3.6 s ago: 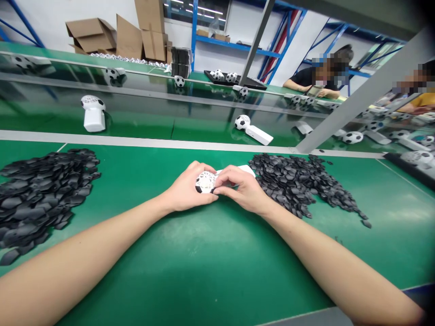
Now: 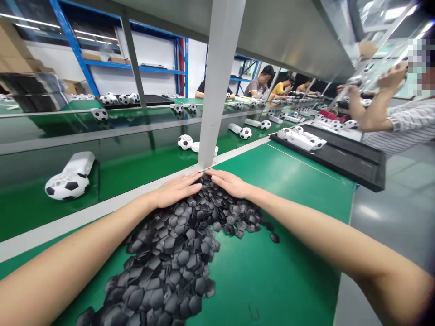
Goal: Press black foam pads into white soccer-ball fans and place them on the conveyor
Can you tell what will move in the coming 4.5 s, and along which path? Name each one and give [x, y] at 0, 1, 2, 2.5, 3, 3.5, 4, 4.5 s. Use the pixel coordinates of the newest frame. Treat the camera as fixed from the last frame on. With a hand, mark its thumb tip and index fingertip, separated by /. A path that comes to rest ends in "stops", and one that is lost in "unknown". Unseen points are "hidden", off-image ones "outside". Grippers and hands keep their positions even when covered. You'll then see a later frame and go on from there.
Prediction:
pile of black foam pads: [180, 244] [160, 296] [153, 292] stops
left hand: [200, 187]/[202, 174] [137, 281]/[154, 231] outside outside outside outside outside outside
right hand: [210, 177]/[203, 171] [173, 204]/[174, 199] outside outside outside outside outside outside

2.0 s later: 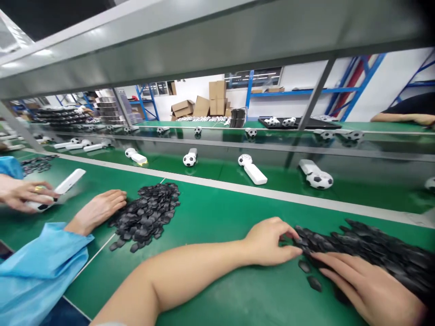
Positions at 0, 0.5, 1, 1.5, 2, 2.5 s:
left hand: [305, 257]/[301, 241] [302, 261]/[308, 261] [301, 257]/[304, 259] [302, 248]/[298, 247] [296, 230]/[295, 238] [301, 243]/[296, 231]
right hand: [325, 275]/[312, 257] [328, 271]/[312, 262] [329, 268]/[317, 263] [329, 268]/[320, 262] [327, 266]/[319, 261] [321, 278]/[311, 265]

